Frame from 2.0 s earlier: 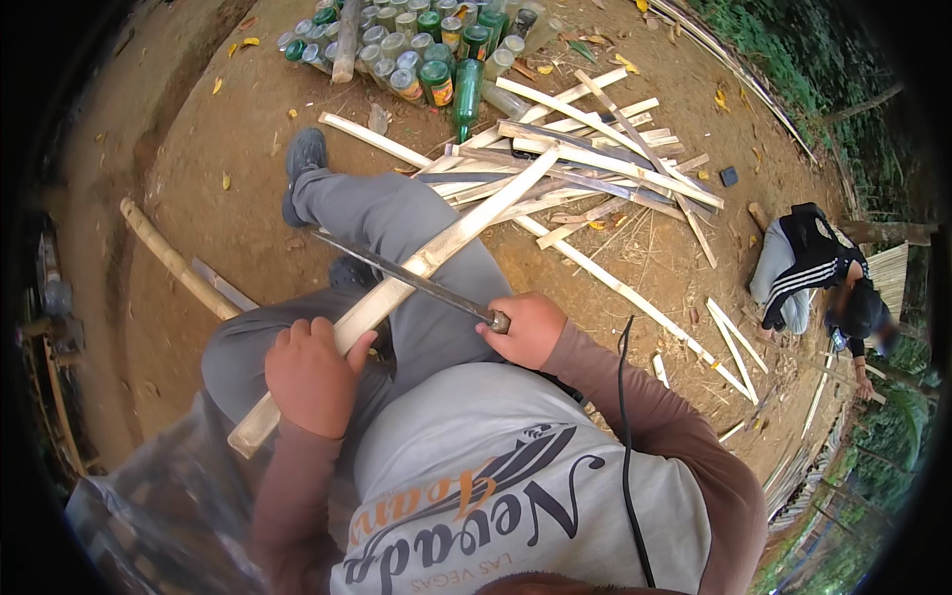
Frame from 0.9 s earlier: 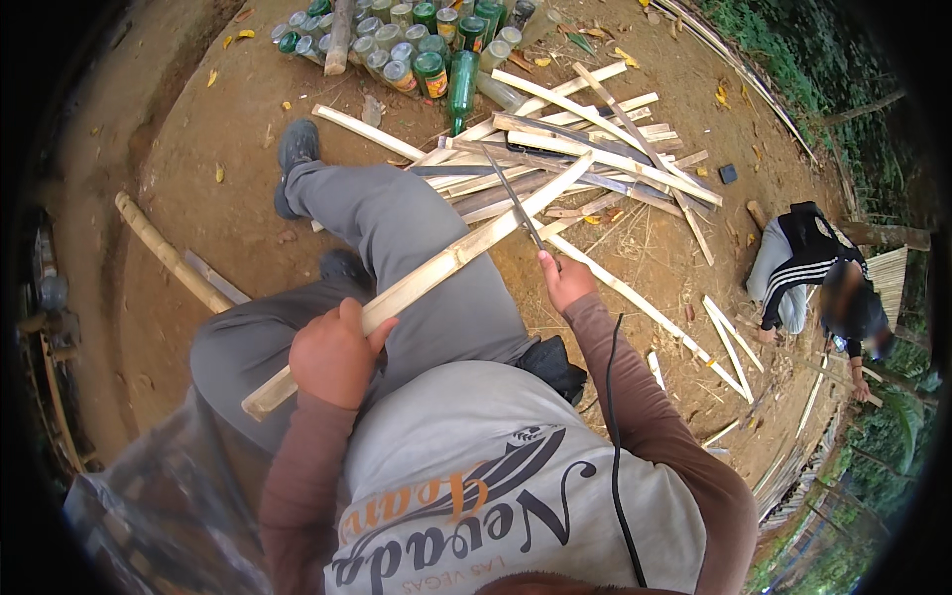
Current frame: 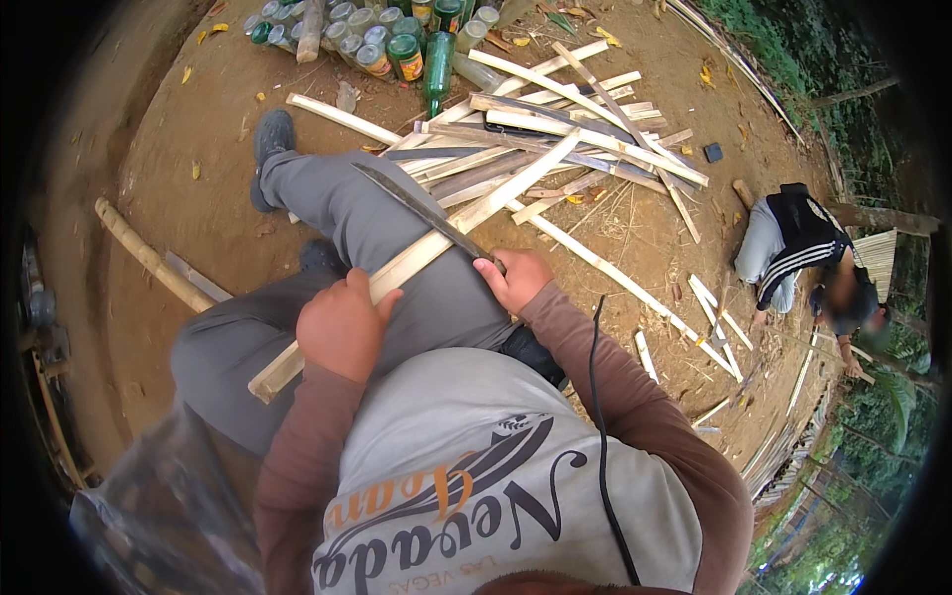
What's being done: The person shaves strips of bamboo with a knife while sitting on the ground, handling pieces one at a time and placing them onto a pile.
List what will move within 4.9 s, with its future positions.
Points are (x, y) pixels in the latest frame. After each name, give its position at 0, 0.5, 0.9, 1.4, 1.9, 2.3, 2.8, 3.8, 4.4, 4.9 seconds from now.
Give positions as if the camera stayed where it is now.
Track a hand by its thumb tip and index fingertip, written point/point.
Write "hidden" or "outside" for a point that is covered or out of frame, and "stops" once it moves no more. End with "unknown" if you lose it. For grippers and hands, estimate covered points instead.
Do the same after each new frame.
long knife: (431, 219) (461, 207) (485, 203) (513, 187) (505, 191) (527, 180) (495, 188) (493, 197) (553, 139) (471, 92)
flat bamboo strip: (421, 254) (432, 247) (441, 237) (443, 239) (440, 237) (441, 237) (420, 230) (417, 229) (403, 259) (356, 294)
left hand: (399, 298)/(359, 299) (406, 288)/(370, 288) (419, 276)/(383, 274) (421, 275)/(385, 273) (418, 275)/(383, 274) (417, 278)/(383, 275) (391, 271)/(357, 267) (390, 265)/(356, 254) (348, 305)/(309, 294) (305, 350)/(262, 337)
right hand: (482, 259)/(501, 270) (492, 254)/(509, 265) (512, 258)/(520, 260) (534, 243)/(538, 245) (541, 237)/(547, 240) (541, 236)/(546, 240) (525, 236)/(530, 239) (515, 255)/(521, 258) (536, 201)/(546, 210) (497, 136)/(502, 134)

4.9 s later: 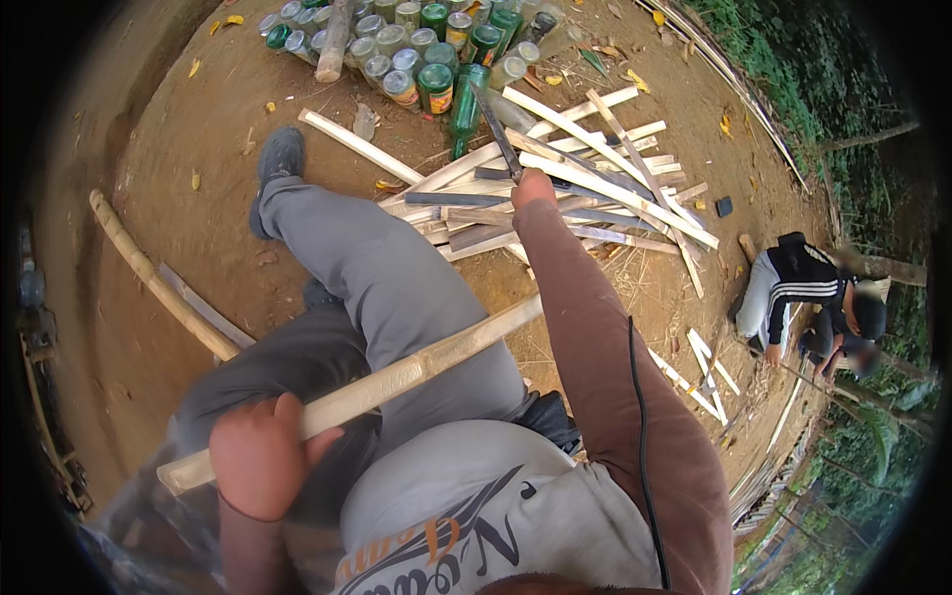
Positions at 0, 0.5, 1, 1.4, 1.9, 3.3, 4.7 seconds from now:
long knife: (498, 134) (506, 131) (506, 131) (507, 128) (512, 123) (393, 62) (497, 237)
flat bamboo strip: (387, 384) (372, 366) (367, 361) (372, 360) (373, 359) (378, 352) (445, 315)
black smartphone: (565, 147) hidden hidden hidden hidden (407, 55) (417, 58)
left hand: (333, 438)/(288, 427) (322, 408)/(279, 390) (327, 400)/(287, 384) (326, 400)/(286, 387) (333, 403)/(297, 385) (351, 396)/(312, 382) (383, 397)/(341, 403)
right hand: (521, 185)/(526, 183) (521, 181)/(532, 167) (523, 181)/(534, 165) (522, 176)/(538, 162) (541, 171)/(551, 159) (446, 98)/(449, 76) (519, 296)/(523, 298)

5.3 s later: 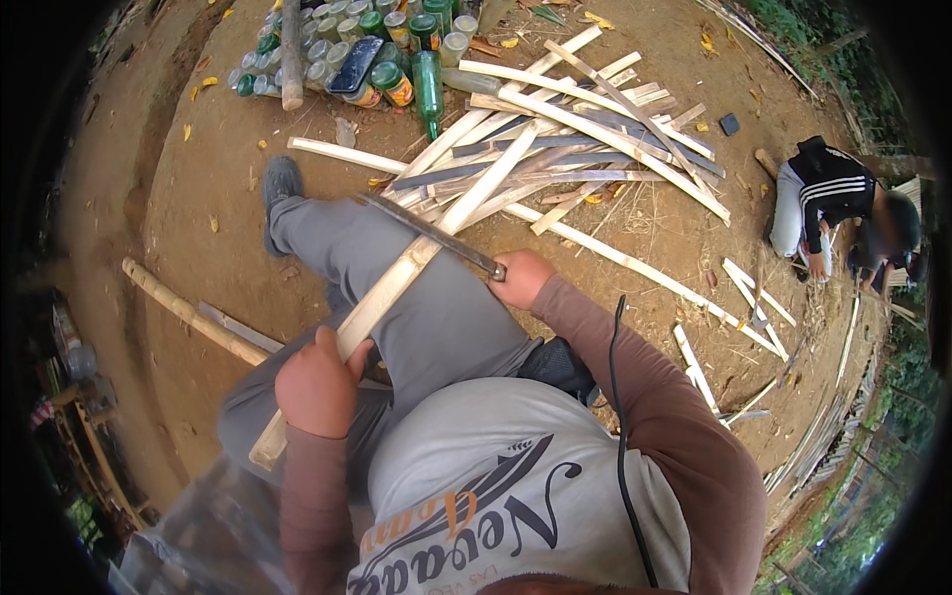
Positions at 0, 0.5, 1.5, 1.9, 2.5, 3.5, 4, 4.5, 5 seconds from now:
long knife: (434, 235) (487, 194) (510, 176) (557, 175) (608, 109) (198, 33) (260, 237) (383, 188) (546, 184)
flat bamboo strip: (399, 277) (400, 271) (397, 268) (398, 261) (409, 222) (348, 90) (381, 263) (446, 274) (473, 281)
left hand: (368, 346)/(330, 354) (371, 336)/(333, 342) (367, 332)/(331, 338) (364, 326)/(326, 332) (304, 370)/(257, 374) (55, 302)/(56, 264) (191, 362)/(212, 320) (313, 412)/(316, 404) (351, 439)/(342, 439)
right hand: (500, 269)/(508, 269) (516, 250)/(523, 252) (517, 237)/(524, 240) (543, 210)/(546, 221) (558, 116)/(559, 125) (337, 87)/(338, 62) (377, 269)/(369, 246) (446, 261)/(450, 239) (547, 251)/(564, 259)

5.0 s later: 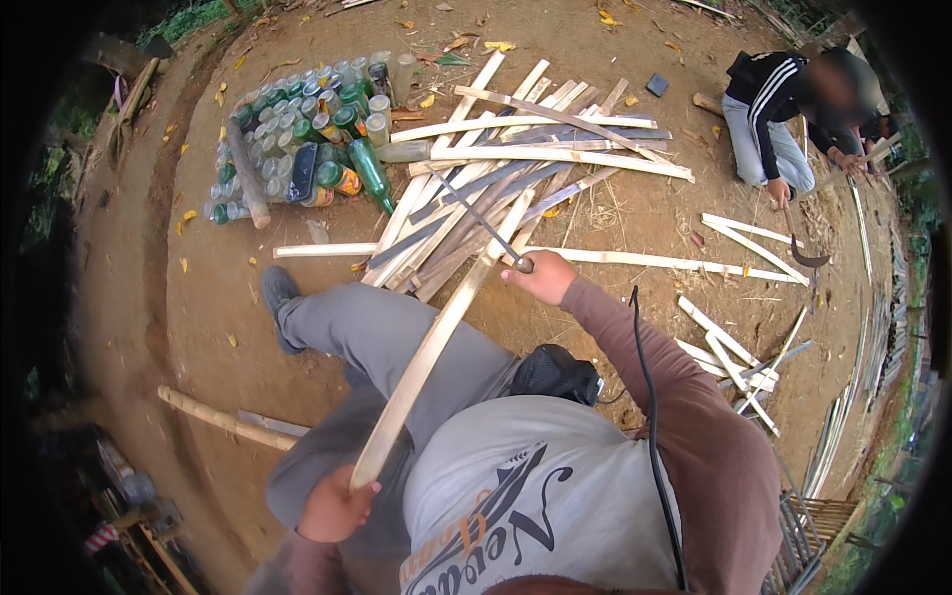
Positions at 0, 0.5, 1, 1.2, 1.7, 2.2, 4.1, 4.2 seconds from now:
long knife: (482, 222) (408, 299) (428, 270) (469, 217) (431, 253) (451, 251) (436, 260) (451, 234)
flat bamboo strip: (442, 327) (421, 332) (417, 305) (414, 298) (399, 298) (400, 307) (395, 320) (396, 319)
left hand: (375, 486)/(369, 489) (391, 476)/(375, 478) (386, 426)/(370, 428) (377, 427)/(358, 427) (368, 436)/(361, 440) (354, 466)/(356, 469) (345, 457)/(319, 466) (347, 455)/(322, 464)
right hand: (503, 279)/(524, 280) (461, 331)/(490, 324) (470, 295)/(493, 304) (491, 256)/(509, 271) (464, 280)/(487, 293) (484, 285)/(506, 295) (482, 286)/(489, 285) (484, 280)/(490, 279)

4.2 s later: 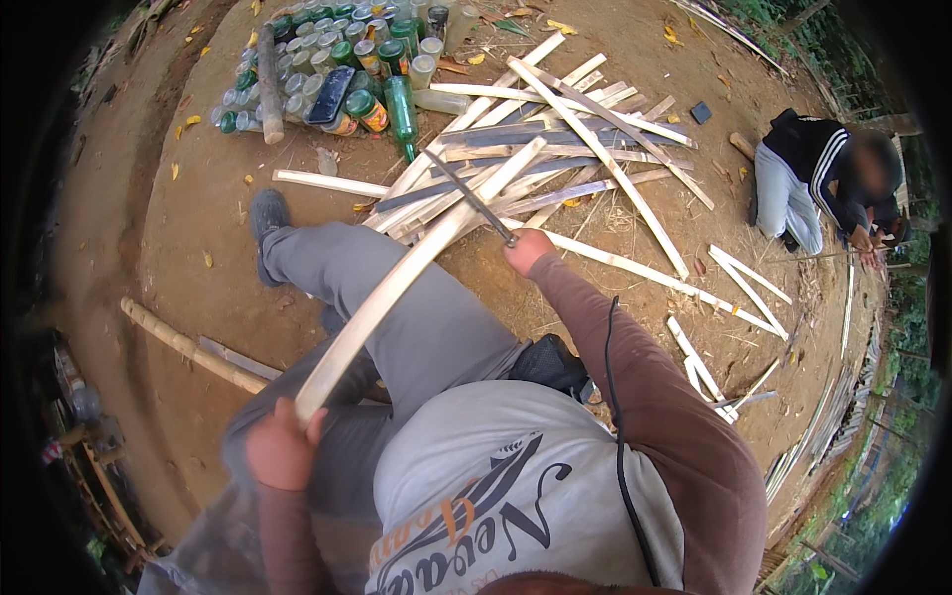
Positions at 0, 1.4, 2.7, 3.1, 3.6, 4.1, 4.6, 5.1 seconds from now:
long knife: (472, 198) (452, 216) (464, 196) (439, 216) (483, 188) (432, 210) (480, 192) (429, 227)
flat bamboo strip: (402, 274) (391, 282) (377, 292) (375, 290) (377, 288) (364, 293) (373, 288) (363, 290)
left hand: (322, 414)/(292, 421) (318, 413)/(289, 418) (316, 403)/(288, 408) (315, 405)/(286, 408) (309, 405)/(281, 407) (306, 406)/(278, 408) (302, 406)/(275, 404) (298, 407)/(273, 405)

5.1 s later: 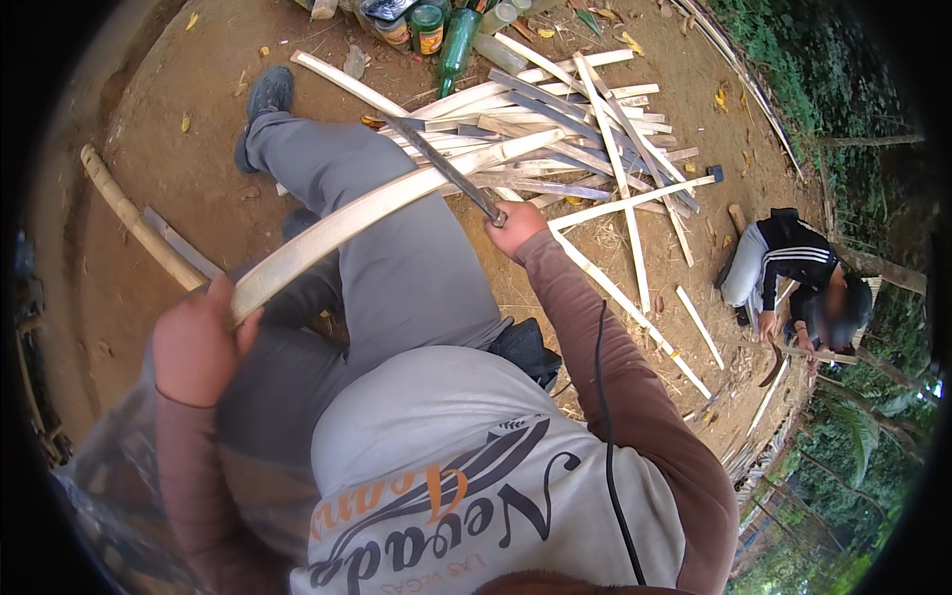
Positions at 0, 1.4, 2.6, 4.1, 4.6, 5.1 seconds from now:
long knife: (445, 168) (521, 150) (474, 148) (452, 165) (514, 154) (497, 155)
left hand: (251, 315)/(224, 305) (247, 317)/(220, 300) (213, 302)/(206, 278) (233, 307)/(219, 300) (226, 300)/(218, 293) (225, 296)/(218, 291)
right hand: (491, 216)/(498, 219) (507, 205)/(513, 207) (487, 220)/(498, 228) (495, 229)/(501, 229) (515, 213)/(522, 216) (505, 213)/(510, 217)

